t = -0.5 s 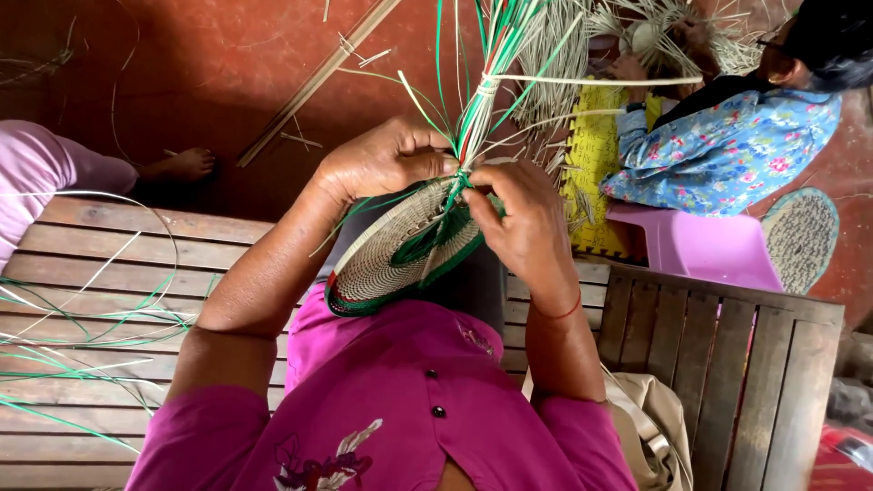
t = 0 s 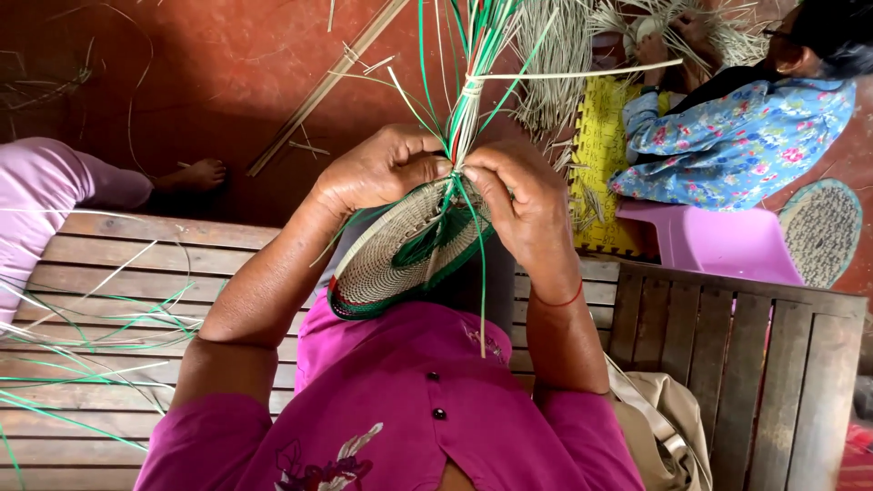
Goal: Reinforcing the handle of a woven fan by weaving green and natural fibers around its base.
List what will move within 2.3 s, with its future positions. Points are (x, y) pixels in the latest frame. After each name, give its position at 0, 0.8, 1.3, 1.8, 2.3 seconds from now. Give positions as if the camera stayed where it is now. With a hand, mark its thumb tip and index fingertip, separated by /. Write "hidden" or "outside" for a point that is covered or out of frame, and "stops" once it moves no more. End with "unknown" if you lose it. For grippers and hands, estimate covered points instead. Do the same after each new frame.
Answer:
woven fan with green and natural fiber handle: (416, 235) (429, 226) (424, 231) (432, 232) (459, 241)
left hand: (444, 173)/(459, 158) (449, 172)/(440, 184) (447, 182)/(445, 183) (440, 188)/(426, 193) (464, 184)/(479, 176)
right hand: (467, 170)/(460, 160) (464, 219)/(453, 211) (441, 194)/(452, 189) (452, 178)/(435, 173) (541, 196)/(521, 191)

